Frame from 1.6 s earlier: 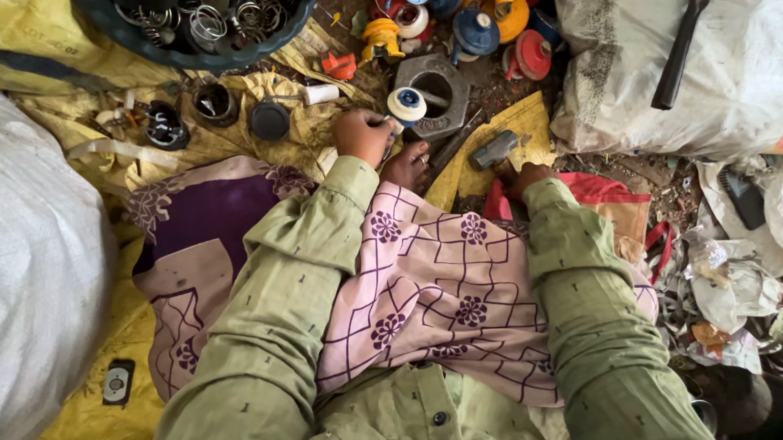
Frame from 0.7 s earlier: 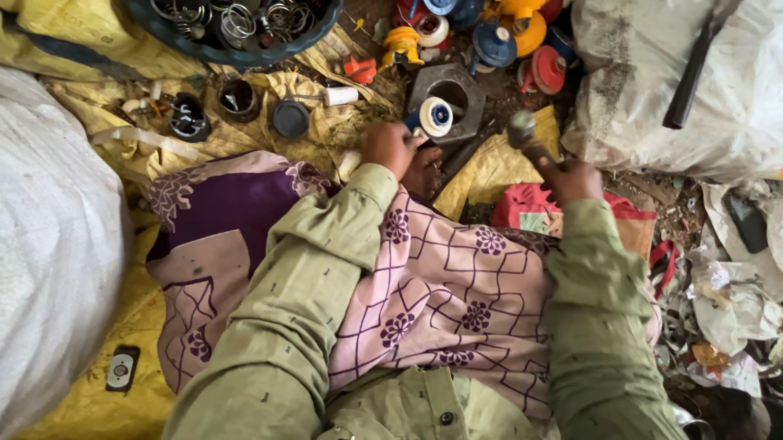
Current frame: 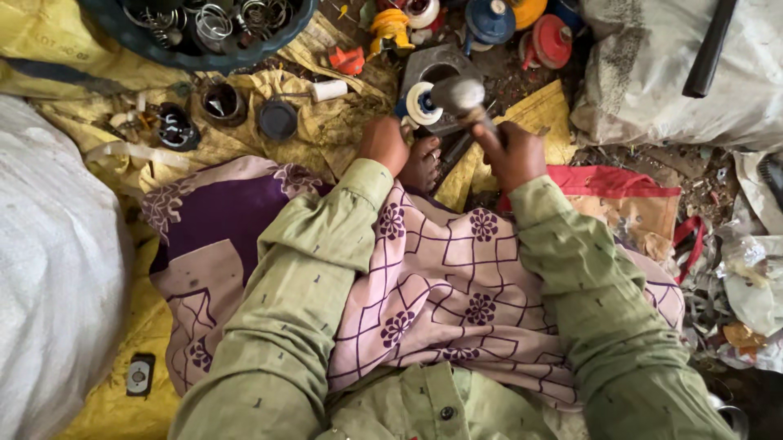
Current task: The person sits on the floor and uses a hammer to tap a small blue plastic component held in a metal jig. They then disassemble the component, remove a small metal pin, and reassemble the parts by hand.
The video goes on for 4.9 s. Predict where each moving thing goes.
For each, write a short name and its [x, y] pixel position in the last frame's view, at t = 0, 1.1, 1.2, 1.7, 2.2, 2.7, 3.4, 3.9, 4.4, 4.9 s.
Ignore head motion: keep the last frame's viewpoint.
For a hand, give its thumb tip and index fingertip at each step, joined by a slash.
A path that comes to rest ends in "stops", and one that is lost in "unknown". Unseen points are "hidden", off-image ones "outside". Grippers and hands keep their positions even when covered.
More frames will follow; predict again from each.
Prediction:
hammer with wooden handle: [472, 112] [469, 105] [491, 94] [462, 104] [455, 113] [510, 111] [455, 110] [493, 103] [586, 93] [570, 89]
right hand: [476, 128]/[492, 139] [464, 124]/[482, 146] [494, 120]/[495, 144] [462, 129]/[476, 152] [453, 132]/[478, 151] [483, 120]/[487, 126] [449, 129]/[479, 139] [471, 123]/[483, 146] [533, 127]/[530, 121] [549, 138]/[528, 133]

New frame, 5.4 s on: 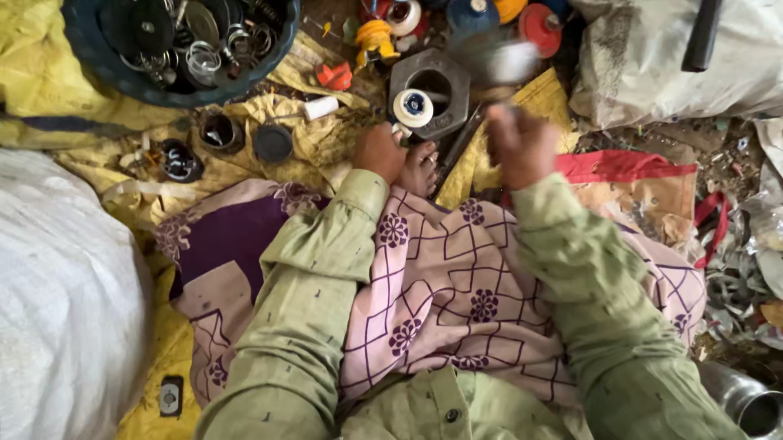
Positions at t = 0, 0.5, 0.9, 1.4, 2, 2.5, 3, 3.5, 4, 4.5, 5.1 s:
hammer with wooden handle: [499, 76] [442, 103] [498, 93] [536, 76] [519, 86] [511, 89] [466, 98] [461, 100] [445, 112] [451, 112] [538, 149]
right hand: [496, 105]/[491, 121] [439, 129]/[467, 145] [469, 115]/[478, 122] [521, 126]/[519, 121] [504, 133]/[510, 137] [504, 121]/[496, 131] [472, 125]/[481, 137] [455, 128]/[482, 141] [442, 138]/[477, 141] [443, 137]/[473, 139] [537, 168]/[573, 167]

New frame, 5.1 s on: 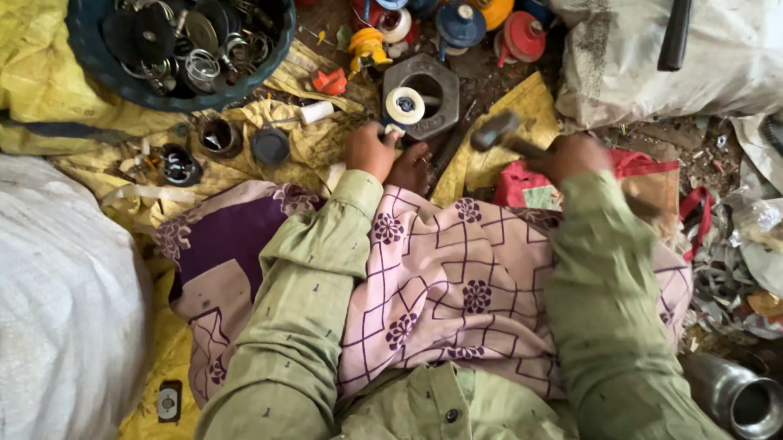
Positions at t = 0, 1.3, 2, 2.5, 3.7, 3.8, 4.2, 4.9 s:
hammer with wooden handle: [524, 147] [566, 161] stops
blue regulator body: [395, 120] [416, 123] [420, 122] [441, 123] [493, 76] [498, 74] [494, 82] [479, 84]
white plastic ring: [405, 105] [486, 127] hidden hidden hidden hidden hidden hidden
left hand: [397, 131]/[386, 134] [408, 143]/[396, 136] [410, 134]/[403, 133] [426, 138]/[423, 136] [425, 140]/[423, 135] [425, 140]/[422, 134] [429, 135]/[421, 128] [424, 141]/[422, 139]
right hand: [524, 165]/[559, 163] [519, 107]/[491, 111] [469, 58]/[463, 48] [470, 106]/[428, 112] [476, 86]/[501, 50] [478, 84]/[505, 47] [536, 59]/[496, 69] [456, 92]/[475, 65]

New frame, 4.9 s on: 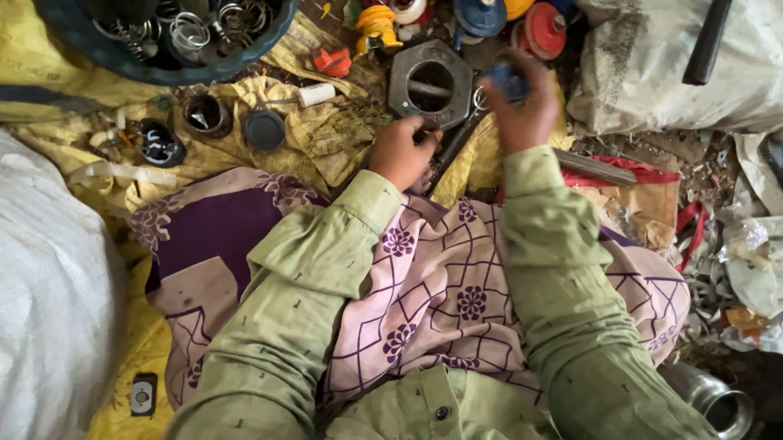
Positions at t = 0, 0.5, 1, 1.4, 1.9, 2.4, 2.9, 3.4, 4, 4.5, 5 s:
blue regulator body: [507, 83] [437, 131] [405, 159] [405, 159] [405, 159] [405, 159] [405, 159] [405, 159] [405, 159] [417, 160] [417, 138]
metal coil spring: [482, 99] [482, 99] [479, 104] [459, 100] [497, 85] [379, 144] [390, 137] [378, 120] hidden hidden hidden
left hand: [439, 138]/[436, 135] [434, 146]/[427, 110] [396, 139]/[403, 111] [400, 137]/[404, 125] [404, 119]/[410, 117] [395, 111]/[404, 121] [388, 103]/[405, 105] [376, 93]/[388, 81] [269, 55]/[258, 35] [397, 151]/[403, 139] [423, 161]/[412, 110]
right hand: [478, 87]/[502, 59] [427, 127]/[443, 107] [482, 106]/[496, 91] [462, 112]/[479, 93] [499, 93]/[511, 71] [483, 67]/[481, 67] [530, 47]/[525, 64] [428, 101]/[431, 93] [467, 146]/[472, 137] [444, 159]/[451, 142] [448, 137]/[433, 150]

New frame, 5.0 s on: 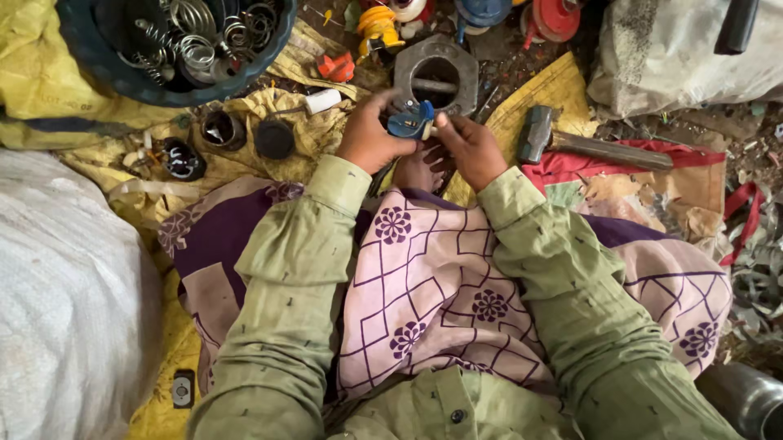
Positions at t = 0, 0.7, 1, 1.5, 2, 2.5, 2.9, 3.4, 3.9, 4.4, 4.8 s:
blue regulator body: [410, 120] [440, 123] [436, 118] [422, 123] [408, 123] [408, 122] [433, 121] [429, 113] [420, 110] [351, 83] [336, 77]
small brass pin: [407, 123] [437, 127] hidden hidden hidden hidden [429, 126] [426, 119] [421, 115] hidden hidden
left hand: [418, 143]/[404, 91] [463, 161]/[445, 91] [460, 142]/[444, 84] [447, 115]/[442, 82] [421, 97]/[421, 79] [423, 103]/[422, 74] [464, 164]/[436, 75] [466, 153]/[423, 64] [440, 143]/[425, 69] [346, 60]/[349, 62] [329, 53]/[344, 59]
right hand: [441, 116]/[430, 132] [466, 105]/[462, 132] [468, 98]/[462, 126] [468, 113]/[463, 145] [437, 121]/[445, 129] [447, 123]/[442, 138] [462, 113]/[459, 100] [466, 108]/[462, 96] [465, 111]/[462, 103] [416, 246]/[400, 242] [382, 214]/[387, 202]

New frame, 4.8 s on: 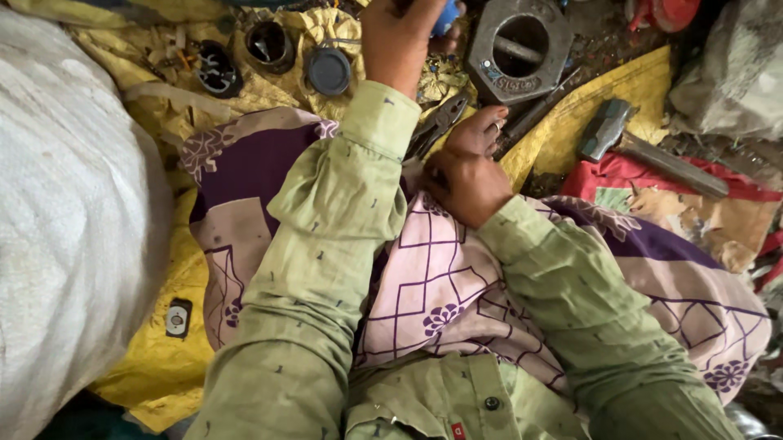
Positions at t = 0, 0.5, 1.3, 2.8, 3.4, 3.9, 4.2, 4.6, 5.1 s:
blue regulator body: [444, 15] [441, 9] outside outside outside outside stops
small brass pin: hidden hidden hidden hidden hidden [439, 108] [471, 99] [459, 88] [463, 92]
right hand: [429, 183]/[435, 171] [423, 149]/[433, 146] [411, 134]/[427, 131] [434, 127]/[441, 124] [429, 125]/[438, 113] [458, 100]/[464, 122] [496, 97]/[472, 99] [502, 118]/[467, 69] [479, 114]/[470, 74]

